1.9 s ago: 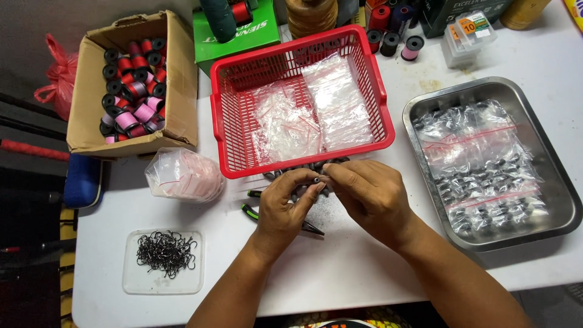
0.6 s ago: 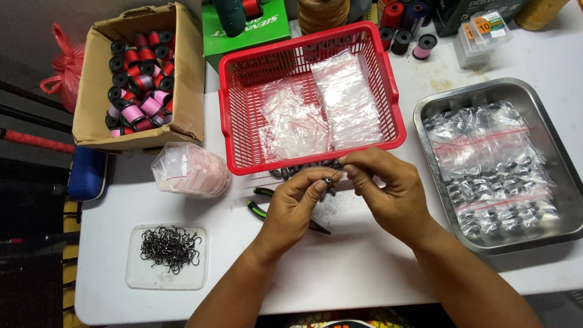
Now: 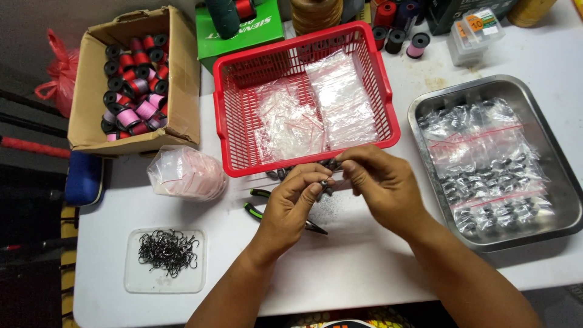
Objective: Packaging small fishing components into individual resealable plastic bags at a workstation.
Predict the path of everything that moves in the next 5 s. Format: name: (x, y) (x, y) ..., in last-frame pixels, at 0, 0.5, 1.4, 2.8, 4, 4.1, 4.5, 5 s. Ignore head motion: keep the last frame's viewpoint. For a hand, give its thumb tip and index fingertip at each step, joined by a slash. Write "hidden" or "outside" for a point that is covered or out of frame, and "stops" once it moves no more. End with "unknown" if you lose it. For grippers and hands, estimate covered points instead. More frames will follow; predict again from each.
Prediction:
thin metal wire: (339, 173) hidden hidden hidden hidden (325, 178) (329, 173) hidden
left hand: (319, 183)/(333, 183) (318, 183)/(334, 185) (323, 183)/(335, 179) (315, 182)/(335, 192) (320, 182)/(328, 175) (322, 184)/(326, 168) (324, 184)/(325, 171) (318, 182)/(322, 173)
right hand: (345, 163)/(337, 161) (342, 163)/(332, 152) (327, 171)/(318, 165) (326, 174)/(318, 165) (327, 172)/(318, 163) (328, 172)/(318, 163) (336, 165)/(328, 159) (323, 173)/(315, 165)

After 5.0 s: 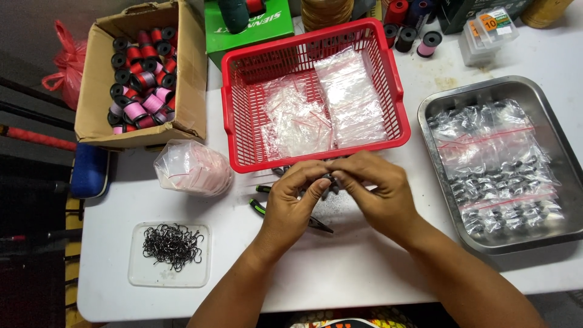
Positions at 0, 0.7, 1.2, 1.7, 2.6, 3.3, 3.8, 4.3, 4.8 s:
thin metal wire: hidden hidden (345, 176) (346, 177) hidden hidden hidden (335, 192) (339, 196)
left hand: (328, 179)/(332, 170) (325, 178)/(333, 171) (324, 178)/(338, 177) (323, 178)/(342, 186) (329, 176)/(335, 167) (336, 178)/(341, 173) (331, 182)/(338, 182) stops
right hand: (334, 170)/(326, 162) (335, 174)/(329, 165) (352, 161)/(344, 153) (350, 164)/(341, 152) (334, 171)/(323, 160) (335, 168)/(333, 160) (333, 174)/(326, 173) (331, 172)/(324, 169) (340, 170)/(330, 167)

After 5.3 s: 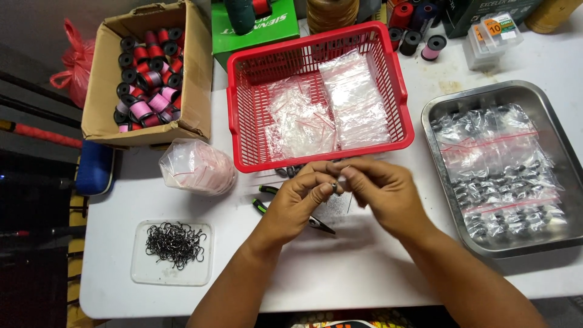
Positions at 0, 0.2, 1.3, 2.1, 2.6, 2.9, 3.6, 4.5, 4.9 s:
thin metal wire: (350, 200) (346, 203) (350, 187) (349, 196) stops
left hand: (333, 184)/(340, 194) (330, 184)/(336, 197) (340, 187)/(340, 173) (338, 186)/(338, 176) (338, 185)/(343, 180) stops

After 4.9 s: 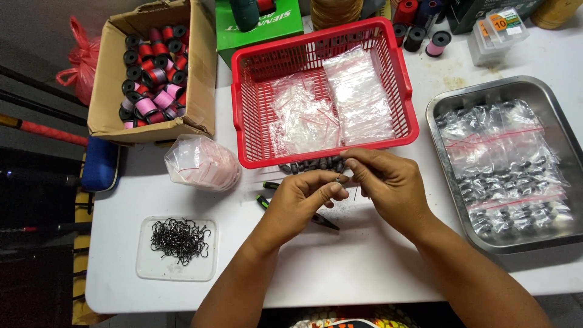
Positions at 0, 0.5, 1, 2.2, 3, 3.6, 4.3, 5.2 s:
right hand: (352, 161)/(343, 151) (350, 161)/(341, 152) (340, 169)/(332, 161) (345, 168)/(340, 157) (354, 159)/(347, 151) (343, 166)/(338, 157) (344, 166)/(338, 156) (354, 161)/(348, 152)

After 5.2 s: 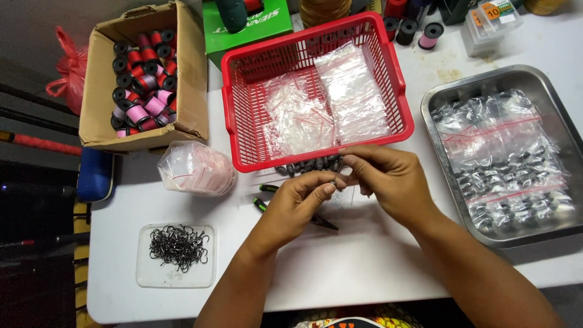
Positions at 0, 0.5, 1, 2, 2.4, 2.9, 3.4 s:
thin metal wire: (353, 193) (343, 189) (340, 181) (348, 196) (352, 200) (349, 201) (352, 194)
left hand: (337, 183)/(349, 182) (333, 180)/(337, 169) (333, 181)/(337, 171) (332, 181)/(340, 176) (332, 187)/(344, 188) (335, 191)/(343, 185) (337, 186)/(337, 174)
right hand: (349, 161)/(342, 152) (346, 159)/(337, 155) (343, 160)/(340, 156) (340, 168)/(335, 166) (338, 178)/(333, 175) (339, 170)/(334, 169) (348, 162)/(342, 159)

